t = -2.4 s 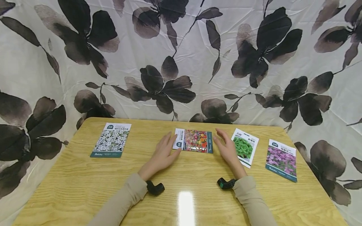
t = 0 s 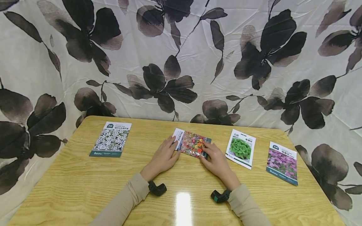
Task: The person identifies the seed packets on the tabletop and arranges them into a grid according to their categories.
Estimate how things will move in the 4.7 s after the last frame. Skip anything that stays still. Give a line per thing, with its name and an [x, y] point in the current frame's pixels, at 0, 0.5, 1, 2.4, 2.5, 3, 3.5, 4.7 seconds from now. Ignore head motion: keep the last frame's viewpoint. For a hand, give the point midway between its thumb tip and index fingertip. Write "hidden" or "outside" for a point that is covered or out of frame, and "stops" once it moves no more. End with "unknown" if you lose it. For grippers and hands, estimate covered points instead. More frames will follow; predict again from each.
multicolored flower seed packet: [191, 144] [189, 145] [187, 146] [184, 148] [184, 148] [183, 149] [182, 152] [179, 159]
left hand: [174, 145] [173, 144] [171, 144] [173, 146] [173, 146] [173, 147] [173, 150] [172, 156]
right hand: [195, 151] [192, 153] [188, 157] [184, 160] [184, 159] [184, 159] [183, 160] [177, 166]

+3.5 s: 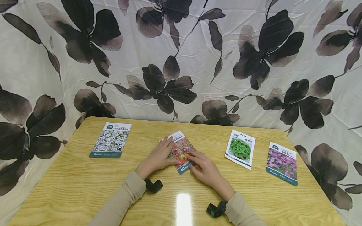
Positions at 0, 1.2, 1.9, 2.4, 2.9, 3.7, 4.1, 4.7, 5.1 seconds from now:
multicolored flower seed packet: [182, 152] [178, 159] [177, 160] [175, 160] [174, 154] [174, 145] stops
left hand: [173, 151] [171, 156] [173, 159] [170, 160] [170, 155] [169, 145] stops
right hand: [183, 160] [177, 166] [172, 167] [170, 169] [170, 163] [170, 152] stops

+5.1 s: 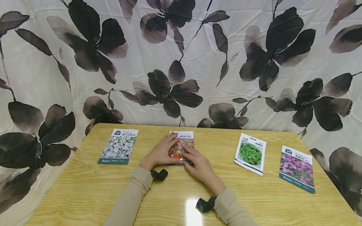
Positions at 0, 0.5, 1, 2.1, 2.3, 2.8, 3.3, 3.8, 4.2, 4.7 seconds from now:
right hand: [177, 157] [178, 157] [178, 158] [193, 153] [199, 150] [222, 141] [239, 140] [238, 150] [237, 151] [235, 151]

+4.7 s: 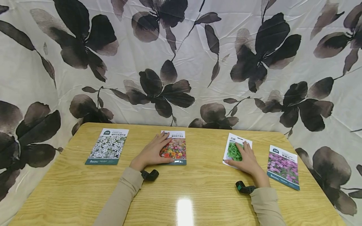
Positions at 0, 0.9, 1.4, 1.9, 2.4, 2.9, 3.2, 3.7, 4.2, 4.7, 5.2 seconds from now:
green herb seed packet: [238, 153] [232, 151] [227, 150] [223, 150] [218, 150] [216, 149] [214, 149] [210, 149] [207, 149] [205, 149] [203, 149]
right hand: [226, 150] [219, 150] [215, 149] unknown

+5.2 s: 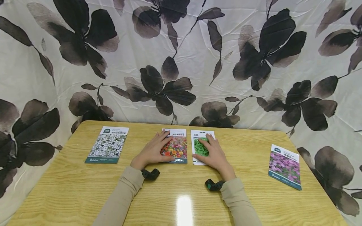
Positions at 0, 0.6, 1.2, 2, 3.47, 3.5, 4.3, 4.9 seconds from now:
left hand: [168, 146] [169, 146] [169, 146] [168, 141] [122, 145] [121, 145] [102, 142] [113, 143]
right hand: [191, 146] [191, 145] [191, 145] [193, 143] [244, 153] [246, 154] [279, 154] [266, 154]

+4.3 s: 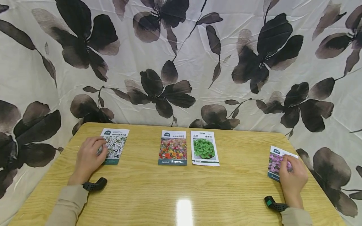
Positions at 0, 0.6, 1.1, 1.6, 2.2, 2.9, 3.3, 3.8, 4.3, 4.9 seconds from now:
white flower seed packet: [108, 146] [107, 146] [108, 147] [109, 149] [109, 152] [113, 162] [114, 163] [117, 166] [118, 167] [120, 168]
left hand: [103, 143] [113, 144] [114, 145] [115, 147] [116, 151] [120, 164] [121, 166] [123, 169] unknown
right hand: [278, 156] [265, 157] stops

